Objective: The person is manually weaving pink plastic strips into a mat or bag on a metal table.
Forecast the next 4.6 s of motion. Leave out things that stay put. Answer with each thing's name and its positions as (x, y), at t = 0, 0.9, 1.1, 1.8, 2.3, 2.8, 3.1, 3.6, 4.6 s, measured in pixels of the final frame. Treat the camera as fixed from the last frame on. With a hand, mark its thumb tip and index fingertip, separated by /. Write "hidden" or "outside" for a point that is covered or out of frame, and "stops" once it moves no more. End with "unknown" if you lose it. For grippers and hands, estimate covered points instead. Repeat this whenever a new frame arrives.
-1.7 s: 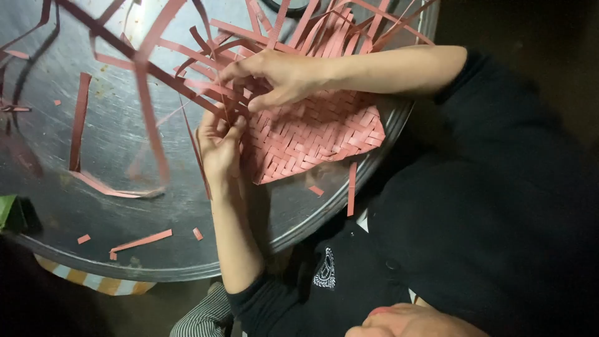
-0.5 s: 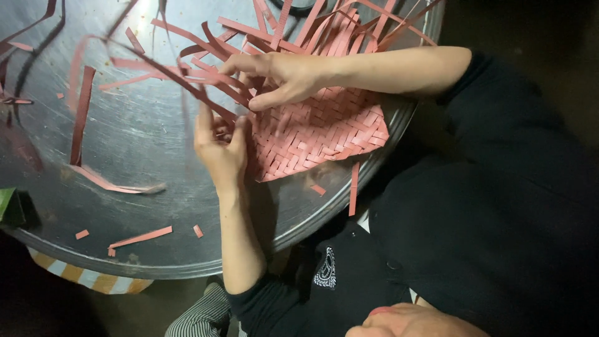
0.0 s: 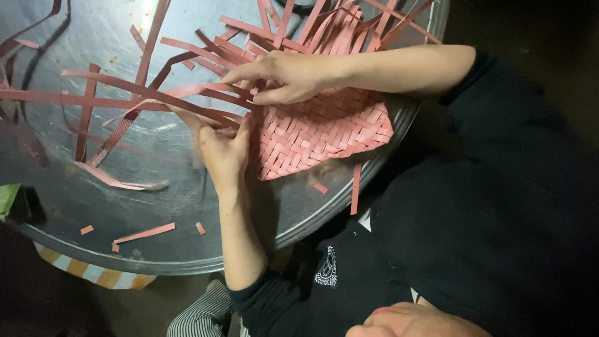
left hand: (248, 115)/(170, 103) (250, 118)/(205, 103) (247, 115)/(168, 96) (248, 116)/(161, 98) (248, 117)/(162, 96) (248, 117)/(240, 109) (250, 122)/(238, 97) (244, 126)/(244, 108) (264, 102)/(250, 121)
right hand: (250, 99)/(219, 90) (268, 129)/(255, 115) (276, 136)/(268, 125) (253, 85)/(224, 88) (282, 73)/(272, 93) (295, 91)/(266, 119) (290, 101)/(264, 120) (264, 82)/(247, 73) (277, 101)/(275, 91)

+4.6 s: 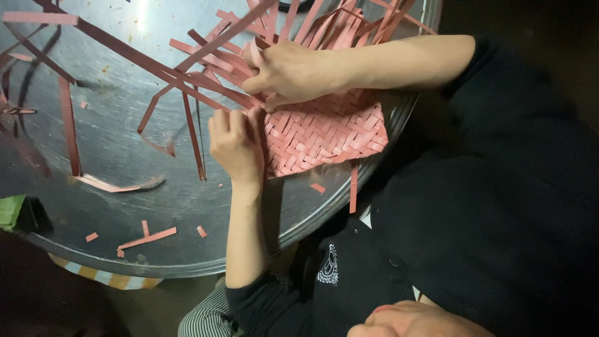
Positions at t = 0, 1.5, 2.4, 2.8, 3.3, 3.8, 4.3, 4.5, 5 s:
left hand: (257, 105)/(244, 124) (249, 118)/(255, 75) (272, 90)/(261, 86) (226, 90)/(240, 57) (244, 87)/(253, 85) (248, 90)/(253, 79) (250, 91)/(256, 82) (249, 91)/(257, 84) (259, 92)/(258, 80)
right hand: (271, 102)/(268, 92) (294, 57)/(305, 57) (281, 45)/(274, 48) (246, 90)/(245, 87) (268, 94)/(284, 98) (251, 62)/(239, 65) (246, 67)/(247, 69) (248, 68)/(254, 72) (283, 91)/(278, 103)

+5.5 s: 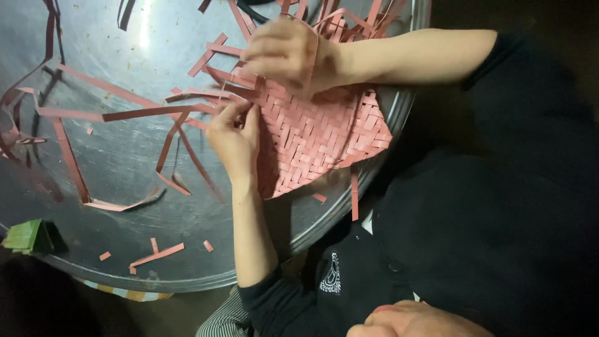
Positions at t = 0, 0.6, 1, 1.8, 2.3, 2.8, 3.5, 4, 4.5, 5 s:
pink woven plastic bag: (318, 119) (323, 116) (323, 116) (322, 118) (324, 120) (325, 121) (325, 122) (328, 121) stops
left hand: (252, 107)/(252, 108) (277, 110)/(260, 111) (283, 113)/(260, 81) (252, 75)/(264, 83) (261, 87)/(270, 81) (260, 89)/(271, 88) (265, 83)/(270, 80) (268, 87)/(258, 100) (288, 81)/(274, 90) (272, 70)/(262, 85)
right hand: (262, 72)/(247, 73) (269, 93)/(263, 75) (273, 72)/(276, 78) (274, 52)/(252, 52) (274, 56)/(270, 63) (280, 62)/(266, 59) (286, 66)/(277, 83) (270, 66)/(260, 73) (283, 64)/(285, 59) (294, 60)/(287, 62)

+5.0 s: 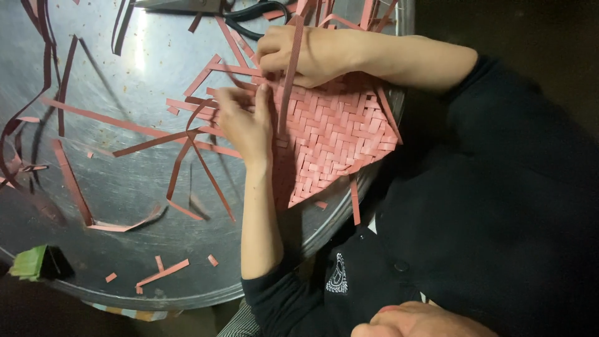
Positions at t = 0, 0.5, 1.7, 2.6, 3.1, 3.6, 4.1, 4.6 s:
pink woven plastic bag: (324, 126) (323, 126) (309, 137) stops
left hand: (262, 84)/(254, 99) (261, 85)/(253, 95) (248, 157)/(240, 162) (242, 166)/(241, 172) (246, 158)/(239, 156) (245, 156)/(242, 159) (243, 155)/(243, 153) (237, 157)/(238, 151)
right hand: (284, 72)/(277, 75) (297, 110)/(265, 80) outside (237, 130)/(205, 134) (245, 134)/(228, 144) (244, 148)/(228, 149) (232, 157)/(232, 151) (244, 153)/(259, 144)

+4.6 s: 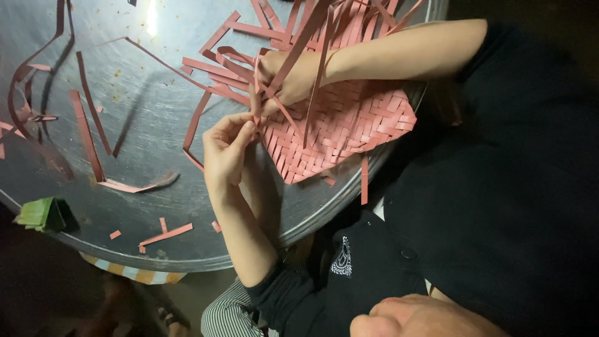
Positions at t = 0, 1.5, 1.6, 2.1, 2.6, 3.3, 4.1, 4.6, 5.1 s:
pink woven plastic bag: (332, 110) (334, 109) (334, 109) (334, 110) (335, 109) (335, 110) (331, 111) (328, 121) (324, 122)
left hand: (252, 122)/(253, 117) (270, 116)/(258, 124) (261, 108)/(250, 128) (263, 103)/(260, 113) (264, 107)/(256, 109) (262, 110)/(249, 113) (257, 115)/(252, 125) (263, 124)/(245, 102) (261, 123)/(234, 105)
right hand: (260, 118)/(277, 110) (269, 125)/(256, 114) (262, 120)/(250, 114) (235, 81)/(214, 74) (228, 68)/(207, 51) (248, 99)/(235, 98) (258, 111)/(246, 96) (256, 109)/(252, 102) (275, 111)/(250, 108)

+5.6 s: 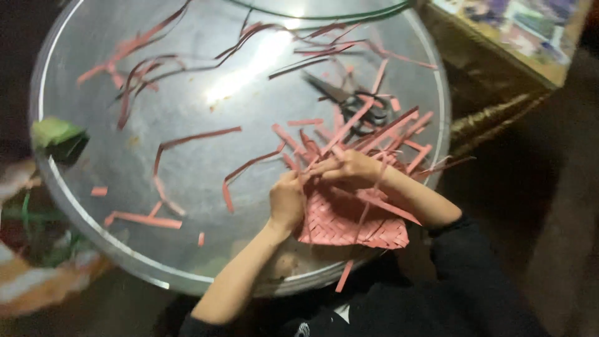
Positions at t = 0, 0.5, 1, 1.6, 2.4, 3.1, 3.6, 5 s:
pink woven plastic bag: (352, 206) (354, 195) (350, 202) (348, 200) (349, 196) (350, 190) (355, 187) (349, 193)
left hand: (305, 185)/(310, 180) (321, 189)/(311, 186) (319, 190)/(308, 178) (315, 189)/(303, 179) (311, 178)/(315, 161) (313, 176)/(310, 156) (319, 166)/(329, 140) (325, 161)/(334, 153)
right hand: (325, 182)/(317, 186) (326, 148)/(321, 140) (332, 175)/(318, 159) (330, 170)/(316, 165) (329, 156)/(325, 150) (335, 132)/(329, 132) (339, 137)/(331, 137) (340, 153)/(340, 151)

